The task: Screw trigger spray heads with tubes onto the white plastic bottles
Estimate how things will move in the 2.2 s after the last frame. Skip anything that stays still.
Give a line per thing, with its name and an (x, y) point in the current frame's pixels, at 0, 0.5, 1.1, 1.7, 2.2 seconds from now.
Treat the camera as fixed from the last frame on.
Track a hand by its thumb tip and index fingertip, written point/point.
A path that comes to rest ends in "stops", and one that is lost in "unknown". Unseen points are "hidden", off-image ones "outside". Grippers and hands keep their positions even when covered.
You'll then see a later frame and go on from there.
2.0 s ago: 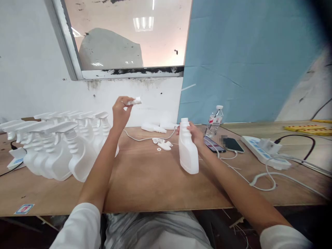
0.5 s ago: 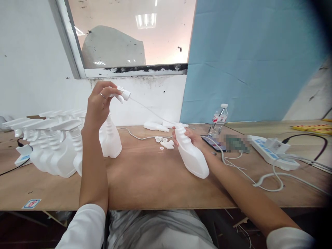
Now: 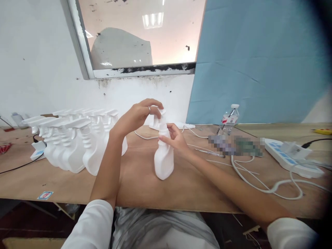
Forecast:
white plastic bottle: (164, 156) (158, 152) (159, 153) stops
white trigger spray head with tube: (160, 116) (157, 120) stops
left hand: (148, 113)/(160, 120) (157, 109)/(158, 107) (167, 116)/(163, 120) (152, 97)/(172, 118) (157, 100)/(171, 120)
right hand: (160, 137)/(164, 129) (149, 136)/(154, 125) (156, 131)/(154, 130) (157, 131)/(155, 133) (161, 129)/(155, 135)

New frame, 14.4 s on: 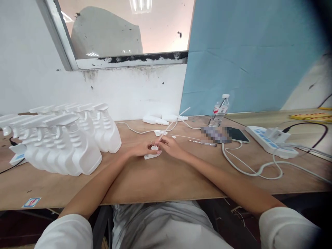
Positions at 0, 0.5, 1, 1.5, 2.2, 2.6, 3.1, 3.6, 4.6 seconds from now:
white plastic bottle: (154, 120) (154, 120) (154, 120) (154, 120) (154, 120) (154, 120) (173, 114) (224, 120) (207, 128)
white trigger spray head: (153, 152) (153, 152) (153, 152) (153, 152) (154, 152) (154, 149) (145, 125) (133, 100) (140, 99)
thin plastic dip tube: (175, 121) (174, 121) (166, 121) (165, 121) (158, 124) (156, 121) hidden hidden (160, 108)
left hand: (161, 153)/(159, 152) (160, 155)/(156, 154) (160, 156)/(156, 154) (160, 156)/(156, 154) (161, 153)/(159, 153) (161, 149)/(162, 145) (149, 126)/(149, 122) (136, 98)/(138, 100) (145, 102)/(147, 99)
right hand: (156, 142)/(157, 145) (156, 143)/(157, 146) (154, 142)/(156, 146) (154, 143)/(157, 147) (161, 130)/(157, 134) (166, 121)/(168, 119) (181, 95)/(180, 94) (194, 99)/(194, 80) (175, 117)/(173, 106)

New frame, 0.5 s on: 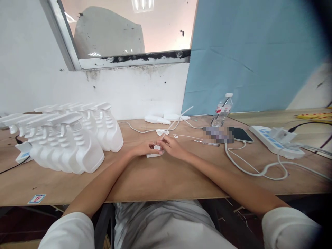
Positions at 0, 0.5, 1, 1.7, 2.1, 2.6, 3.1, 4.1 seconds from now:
white plastic bottle: (156, 120) (156, 120) (156, 120) (156, 120) (156, 120) (176, 113) (229, 118) (210, 127)
white trigger spray head: (155, 151) (155, 151) (155, 151) (156, 151) (156, 148) (147, 124) (135, 99) (142, 99)
thin plastic dip tube: (177, 120) (169, 120) (167, 120) (160, 123) (158, 121) hidden hidden (162, 108)
left hand: (162, 154)/(158, 153) (162, 155)/(158, 153) (162, 155)/(158, 153) (163, 152)/(161, 152) (163, 148)/(164, 144) (151, 125)/(151, 121) (139, 97)/(140, 99) (148, 101)/(149, 98)
right hand: (158, 142)/(159, 145) (156, 141)/(159, 145) (156, 142)/(159, 146) (163, 129)/(159, 134) (168, 121)/(170, 118) (184, 94)/(183, 93) (197, 98)/(197, 79) (177, 116)/(175, 105)

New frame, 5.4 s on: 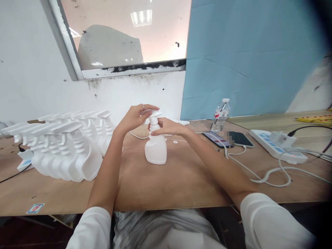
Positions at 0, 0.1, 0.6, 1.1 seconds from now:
right hand: (152, 134)/(150, 130) (151, 134)/(148, 129) (152, 123)/(149, 121) (150, 122)/(148, 122)

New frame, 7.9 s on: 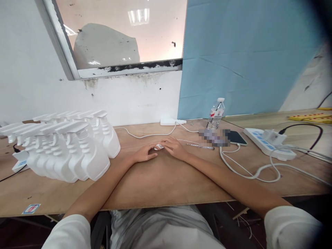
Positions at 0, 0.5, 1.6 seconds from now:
right hand: (164, 146)/(158, 145) (162, 148)/(157, 143) (161, 154)/(158, 150)

